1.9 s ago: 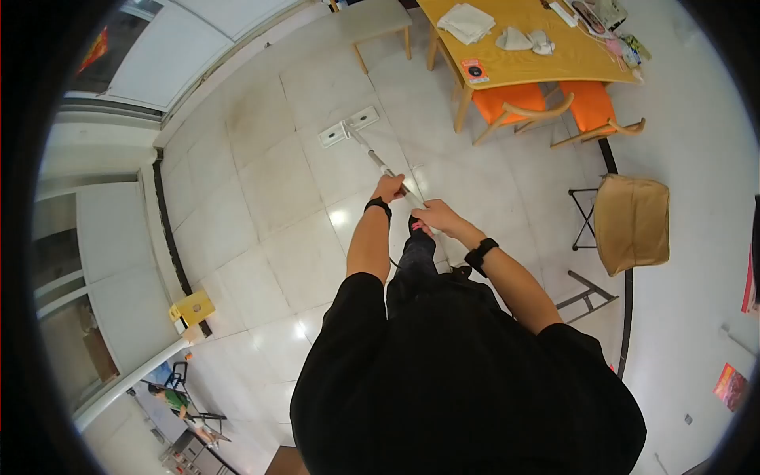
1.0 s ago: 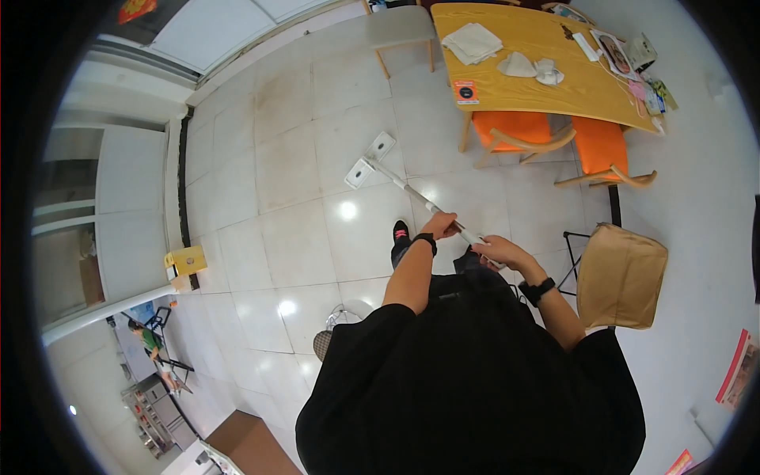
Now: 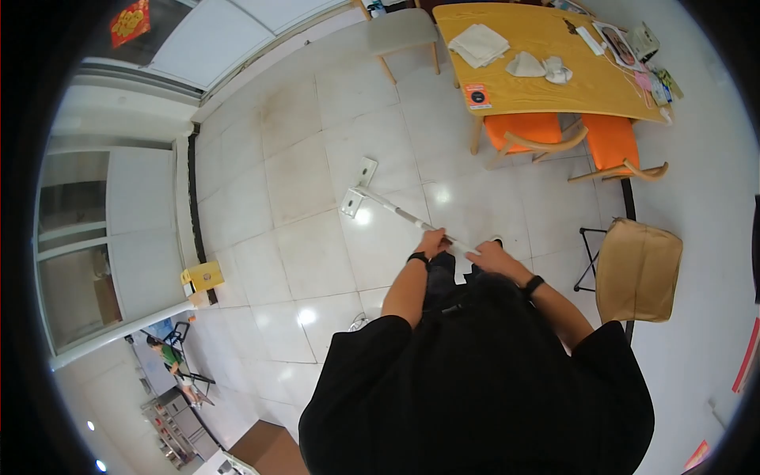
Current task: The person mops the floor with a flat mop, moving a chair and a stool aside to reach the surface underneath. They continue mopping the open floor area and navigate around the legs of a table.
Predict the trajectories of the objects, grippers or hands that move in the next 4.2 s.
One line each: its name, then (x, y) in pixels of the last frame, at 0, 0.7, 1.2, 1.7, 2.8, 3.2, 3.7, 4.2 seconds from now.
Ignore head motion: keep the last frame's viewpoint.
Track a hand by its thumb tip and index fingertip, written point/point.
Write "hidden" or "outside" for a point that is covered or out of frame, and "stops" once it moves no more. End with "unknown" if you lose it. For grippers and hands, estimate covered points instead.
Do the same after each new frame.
white flat mop: (400, 213) (331, 207) (403, 237) (489, 262) (359, 306) (358, 337) (399, 331) (488, 312)
left hand: (450, 241)/(445, 237) (358, 213)/(367, 212) (455, 228)/(459, 230) (548, 247)/(548, 246) (402, 279)/(404, 278) (388, 312)/(390, 312) (433, 299)/(433, 296) (521, 264)/(523, 263)
right hand: (467, 254)/(478, 254) (372, 218)/(390, 220) (492, 263)/(504, 260) (599, 287)/(607, 277) (437, 302)/(444, 298) (410, 343)/(424, 336) (470, 323)/(483, 314) (572, 276)/(576, 265)

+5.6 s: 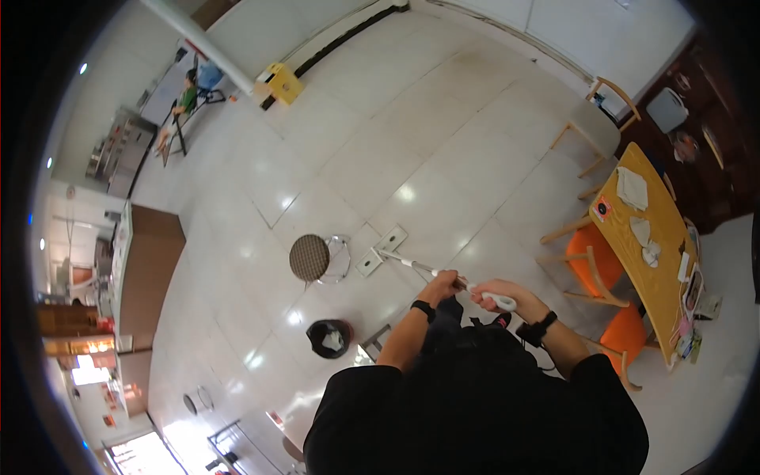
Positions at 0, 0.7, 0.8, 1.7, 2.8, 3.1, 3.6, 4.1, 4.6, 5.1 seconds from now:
white flat mop: (418, 265) (488, 267) (492, 282) (470, 226) (440, 232) (426, 269) (452, 264) (512, 234) (534, 212) (563, 194)
left hand: (459, 273)/(461, 274) (494, 297)/(494, 300) (496, 318)/(494, 320) (454, 280)/(463, 274) (414, 278)/(420, 274) (395, 311)/(394, 314) (418, 296)/(415, 299) (480, 273)/(477, 275) (502, 257)/(498, 260) (542, 233)/(536, 236)
right hand: (473, 291)/(477, 296) (495, 342)/(490, 343) (495, 375)/(498, 368) (450, 310)/(458, 311) (395, 305)/(402, 314) (346, 331)/(349, 335) (373, 312)/(375, 318) (458, 286)/(458, 293) (488, 262)/(487, 269) (535, 237)/(533, 246)

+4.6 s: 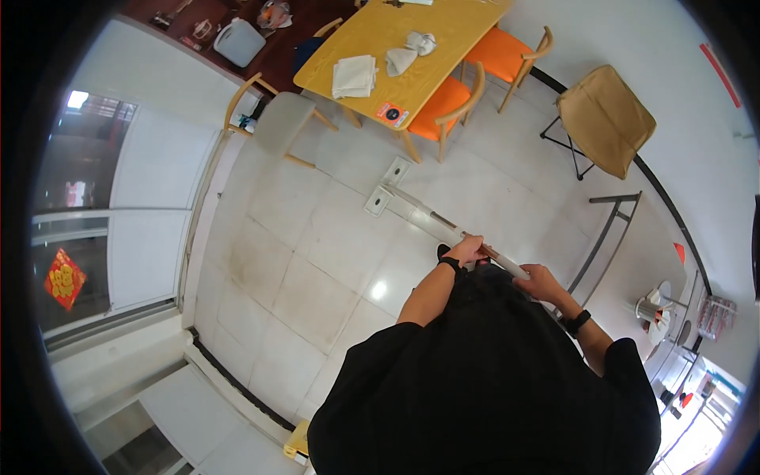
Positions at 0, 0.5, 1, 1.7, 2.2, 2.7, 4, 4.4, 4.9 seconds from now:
white flat mop: (433, 215) (400, 178) (362, 140) (362, 154) (389, 214) (426, 240) (435, 269) (393, 262) (336, 259)
left hand: (483, 238)/(485, 240) (446, 194)/(449, 200) (397, 158)/(402, 163) (390, 168)/(396, 174) (424, 223)/(428, 225) (462, 234)/(463, 234) (474, 262)/(477, 262) (436, 251)/(439, 251) (380, 247)/(384, 246)
right hand: (518, 281)/(520, 274) (478, 225)/(482, 221) (420, 168)/(430, 168) (411, 184)/(416, 190) (445, 268)/(457, 270) (499, 275)/(509, 277) (525, 298)/(531, 297) (480, 285)/(489, 284) (410, 272)/(420, 271)

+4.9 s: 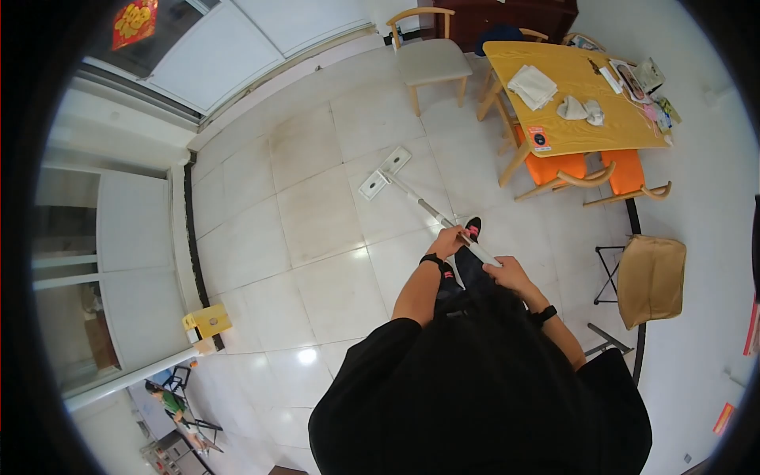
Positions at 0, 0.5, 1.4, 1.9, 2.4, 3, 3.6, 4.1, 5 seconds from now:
white flat mop: (424, 204) (377, 145) (283, 97) (268, 88) (302, 88) (400, 119) (402, 98) (341, 58) (369, 65)
left hand: (460, 225)/(463, 228) (415, 165)/(413, 168) (312, 114)/(313, 112) (295, 101)/(300, 101) (336, 119)/(334, 115) (428, 154)/(428, 153) (424, 135)/(426, 137) (357, 91)/(359, 89) (381, 99)/(382, 94)
right hand: (487, 267)/(492, 272) (428, 181)/(434, 187) (307, 109)/(317, 113) (283, 89)/(287, 93) (320, 100)/(325, 109) (438, 145)/(440, 161) (434, 114)/(436, 128) (345, 64)/(353, 76) (391, 67)/(392, 79)

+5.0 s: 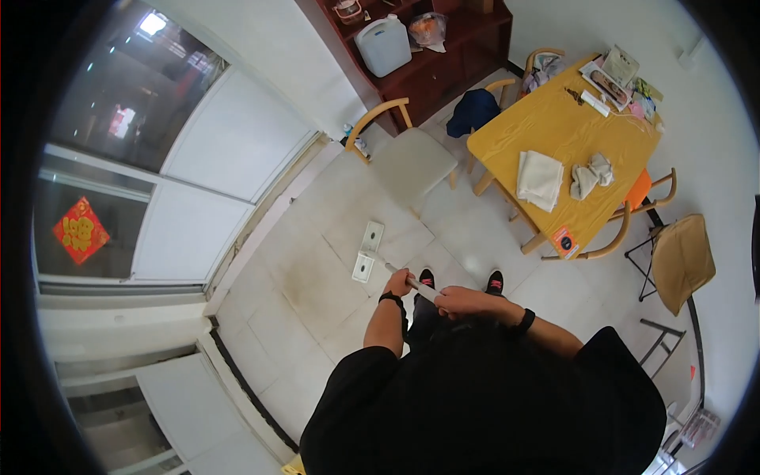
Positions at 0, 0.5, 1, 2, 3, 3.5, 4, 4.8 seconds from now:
white flat mop: (392, 268) (477, 279) (502, 333) (586, 360) (595, 359) (559, 337) (474, 321) (530, 352)
left hand: (412, 282)/(411, 276) (499, 281)/(495, 274) (523, 311)/(524, 312) (589, 344)/(589, 344) (602, 358)/(602, 359) (575, 337)/(575, 340) (487, 318)/(491, 320) (544, 345)/(544, 341)
right hand: (439, 302)/(444, 310) (568, 291)/(554, 294) (578, 383)/(572, 381) (652, 393)/(649, 390) (649, 392)/(651, 386) (628, 372)/(629, 366) (538, 351)/(543, 345) (595, 369)/(596, 365)

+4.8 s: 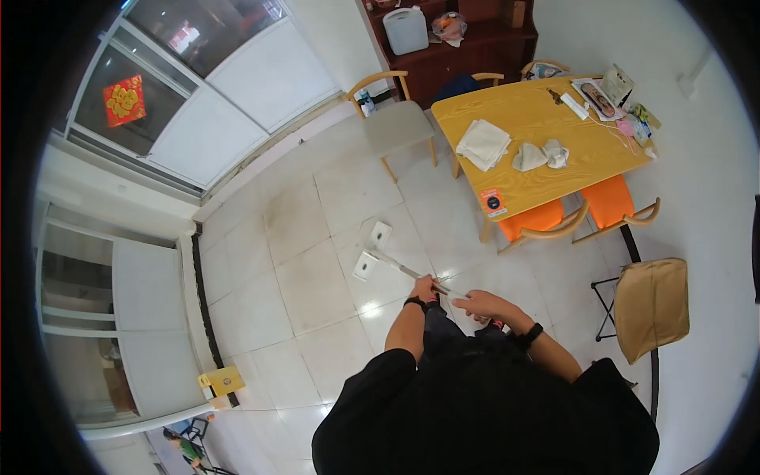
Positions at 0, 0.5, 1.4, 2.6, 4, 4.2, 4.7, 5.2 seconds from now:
white flat mop: (403, 268) (491, 306) (427, 288) (554, 325) (480, 324) (480, 331) (537, 369) (595, 378)
left hand: (434, 287)/(435, 282) (513, 321)/(509, 317) (458, 304)/(457, 296) (566, 333)/(562, 328) (506, 329)/(500, 327) (502, 333)/(500, 337) (557, 363)/(555, 367) (610, 374)/(608, 378)
right hand: (457, 304)/(468, 310) (565, 353)/(566, 332) (499, 325)/(493, 313) (622, 345)/(618, 352) (543, 371)/(545, 371) (542, 385)/(543, 383) (598, 404)/(602, 392) (647, 413)/(651, 410)

